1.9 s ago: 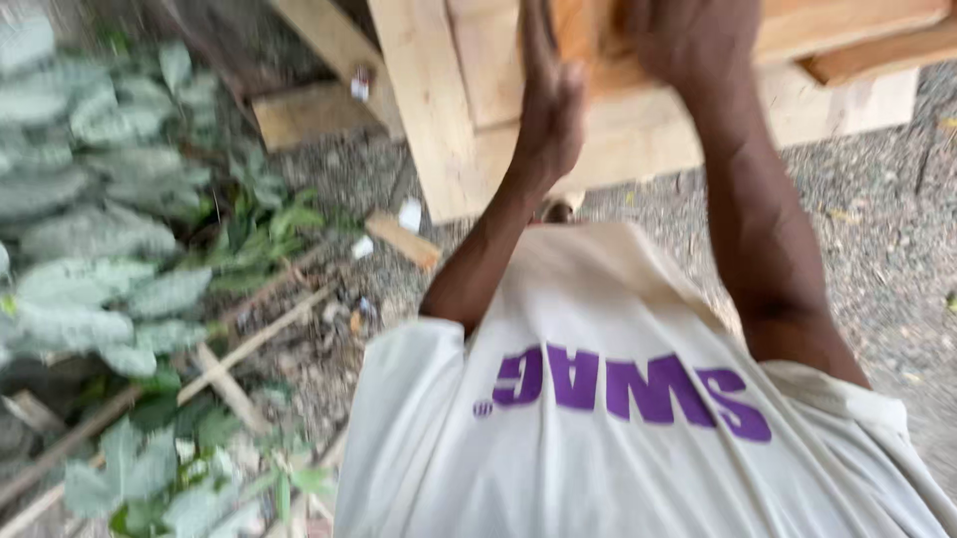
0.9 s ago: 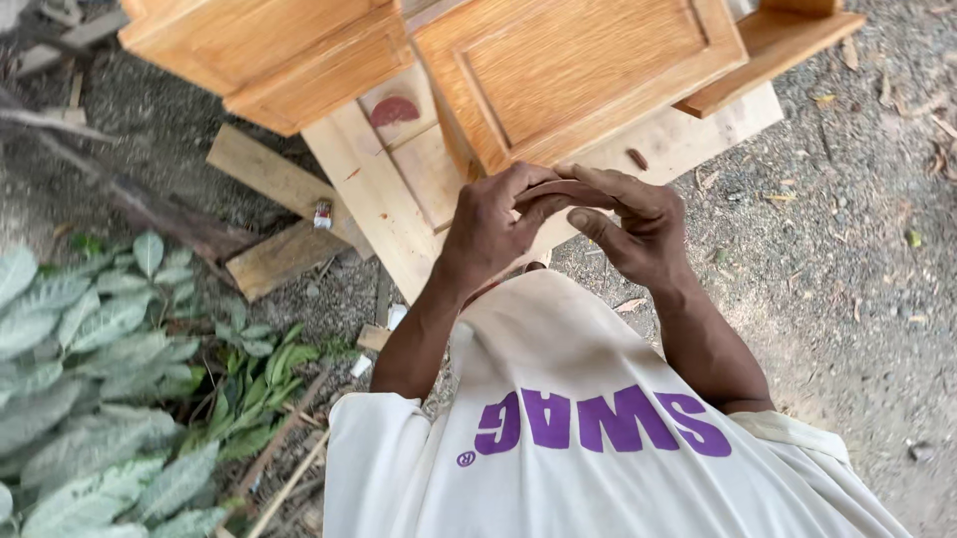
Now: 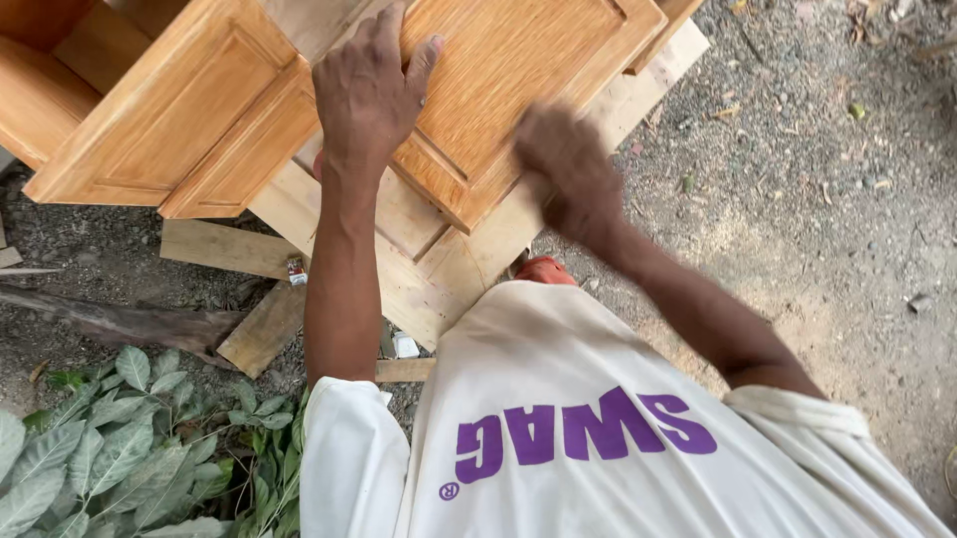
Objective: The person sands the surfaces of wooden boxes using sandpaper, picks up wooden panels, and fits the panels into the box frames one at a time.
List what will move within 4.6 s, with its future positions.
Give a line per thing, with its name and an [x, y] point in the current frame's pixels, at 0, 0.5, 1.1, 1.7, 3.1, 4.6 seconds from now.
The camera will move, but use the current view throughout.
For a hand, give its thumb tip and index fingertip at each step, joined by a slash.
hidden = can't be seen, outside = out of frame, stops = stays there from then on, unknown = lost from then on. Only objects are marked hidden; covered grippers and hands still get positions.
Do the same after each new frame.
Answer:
wooden box with raised-panel face: [508, 90] [510, 91] [515, 72] [507, 88] [527, 62] [511, 50]
folded reddish-brown sandpaper: [535, 157] [499, 162] [452, 170] hidden hidden hidden
left hand: [439, 39]/[399, 8] [426, 38]/[401, 20] [430, 29]/[401, 16] [431, 39]/[398, 33] [343, 20]/outside [365, 77]/[402, 107]
right hand: [534, 173]/[534, 150] [559, 24]/[567, 40] [464, 144]/[474, 141] [571, 29]/[566, 49] [462, 95]/[454, 82] unknown

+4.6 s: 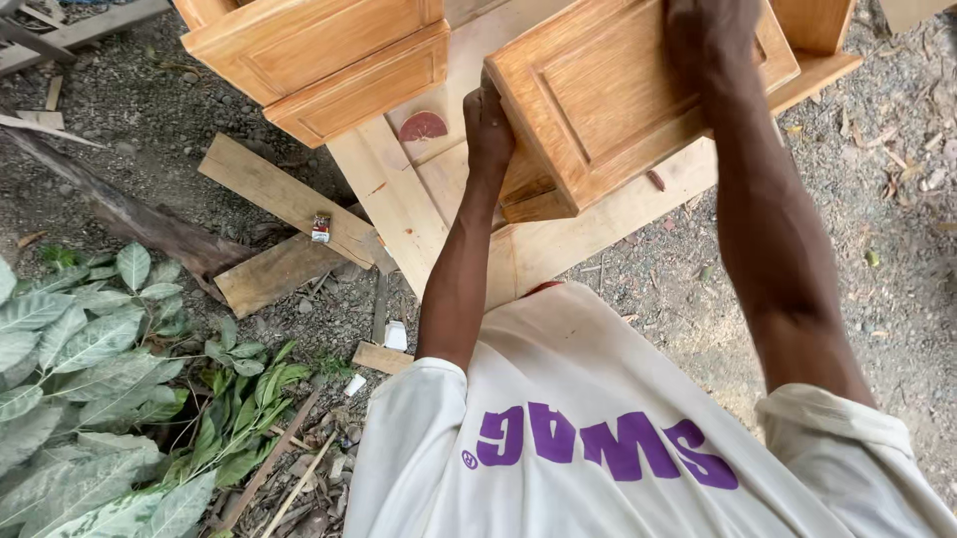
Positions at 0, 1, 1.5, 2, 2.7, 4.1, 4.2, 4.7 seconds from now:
wooden box with raised-panel face: [628, 97] [656, 81] [628, 90] [620, 101] [636, 100] [655, 73] stops
folded reddish-brown sandpaper: hidden hidden hidden hidden hidden [578, 172] [598, 218] [568, 310]
left hand: [488, 76]/[503, 114] [498, 72]/[523, 107] [494, 83]/[513, 118] [484, 84]/[505, 113] [493, 87]/[511, 122] [477, 79]/[496, 94] [471, 96]/[481, 98] [546, 303]/[554, 266]

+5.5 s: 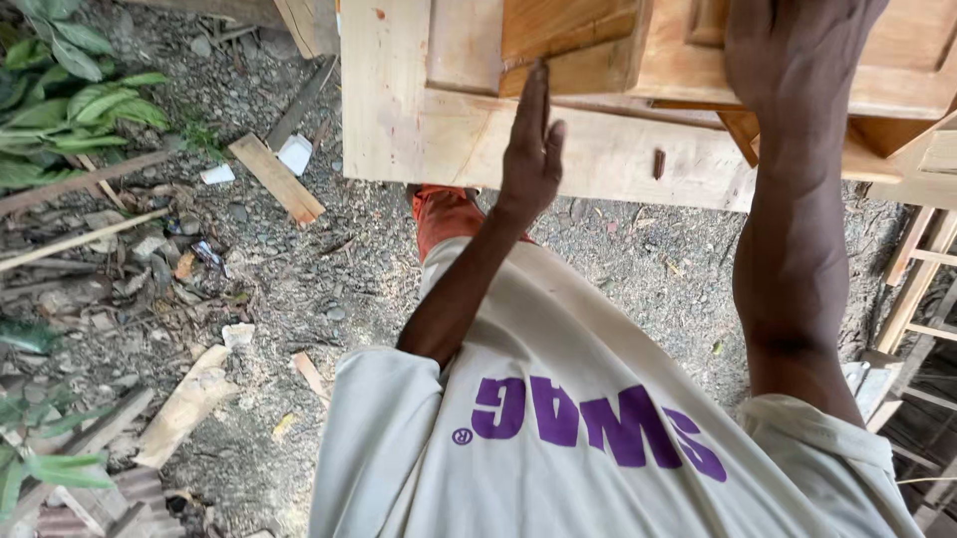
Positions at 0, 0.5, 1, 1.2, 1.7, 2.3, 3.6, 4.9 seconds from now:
wooden box with raised-panel face: [703, 45] [694, 13] [697, 7] [698, 19] [706, 18] [723, 4] outside [711, 3]
left hand: [573, 119]/[552, 62] [551, 112]/[502, 53] [548, 112]/[517, 55] [549, 105]/[510, 52] [546, 107]/[518, 51] [550, 102]/[525, 55] [579, 158]/[542, 90] [609, 157]/[581, 81]
right hand: [739, 11]/outside outside outside outside outside outside outside outside

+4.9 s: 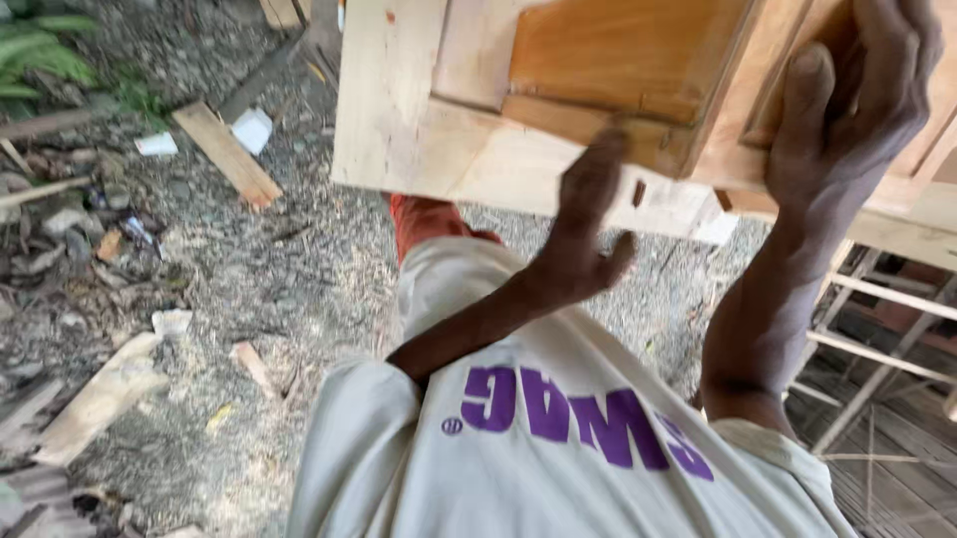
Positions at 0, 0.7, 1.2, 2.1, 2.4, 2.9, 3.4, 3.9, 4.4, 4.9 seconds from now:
wooden box with raised-panel face: [725, 90] [736, 104] [740, 100] [715, 90] [706, 81] [712, 80] [712, 89] [713, 87] [715, 93] [713, 95]
folded reddish-brown sandpaper: hidden [592, 123] [590, 94] [531, 79] [535, 77] [543, 72] [580, 53] hidden hidden hidden
left hand: [617, 220]/[604, 149] [573, 173]/[598, 113] [621, 178]/[612, 70] [544, 73]/[540, 38] [576, 100]/[572, 43] [538, 107]/[541, 54] [598, 136]/[605, 26] [606, 99]/[604, 12] [665, 141]/[678, 17] [678, 126]/[687, 8]
right hand: [809, 51]/outside [802, 65]/[835, 13] [795, 70]/[829, 20] [784, 72]/[828, 14] [781, 72]/[830, 9] [787, 76]/[831, 12] [772, 76]/[811, 20] [766, 77]/[803, 24] [777, 69]/[809, 20] [767, 70]/[801, 22]

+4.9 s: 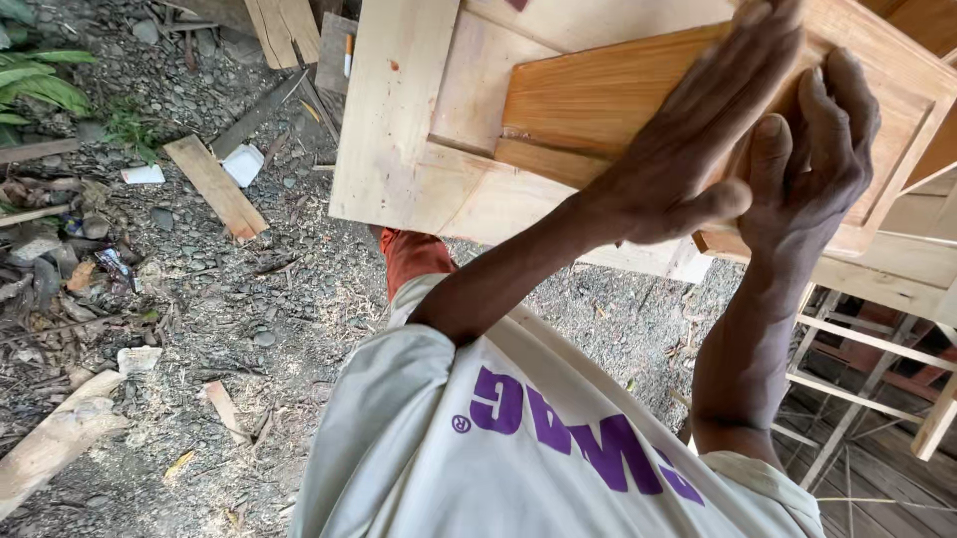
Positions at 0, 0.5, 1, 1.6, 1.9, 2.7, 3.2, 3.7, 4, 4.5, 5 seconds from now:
wooden box with raised-panel face: [725, 134] [716, 120] [719, 124] [725, 113] [711, 116] [731, 123] [782, 179] [831, 212] [808, 213] [799, 220] [828, 259]
folded reddish-brown sandpaper: hidden hidden hidden hidden hidden hidden hidden hidden [734, 112] [728, 160] [652, 328]
left hand: [691, 162]/[697, 56] [665, 99]/[665, 15] [594, 105]/[582, 52] [538, 105]/[533, 72] [545, 83]/[543, 40] [556, 104]/[550, 67] [602, 168]/[600, 119] [720, 195]/[704, 102] [740, 190]/[706, 94] [752, 183]/[761, 98] [638, 313]/[660, 307]
right hand: [777, 114]/[805, 72] [776, 114]/[799, 76] [776, 120]/[806, 79] [767, 120]/[798, 82] [761, 120]/[798, 81] [766, 137]/[801, 105] [756, 176]/[775, 156] [790, 175]/[800, 159] [750, 187]/[766, 167] [753, 186]/[771, 168] [684, 356]/[669, 308]

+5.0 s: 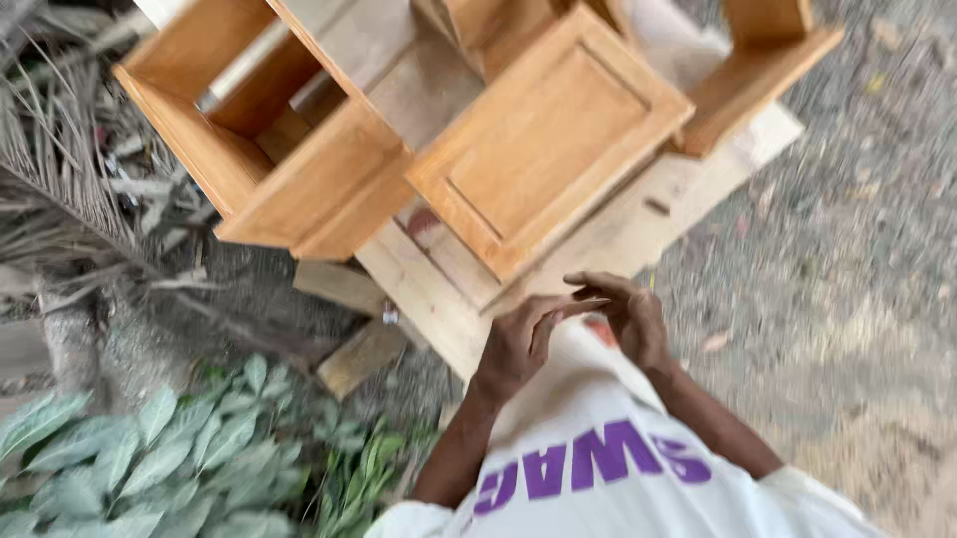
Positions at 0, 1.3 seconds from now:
folded reddish-brown sandpaper: [576, 306] [551, 264]
left hand: [555, 309]/[561, 291] [506, 323]/[494, 316]
right hand: [623, 297]/[586, 272] [560, 269]/[558, 260]

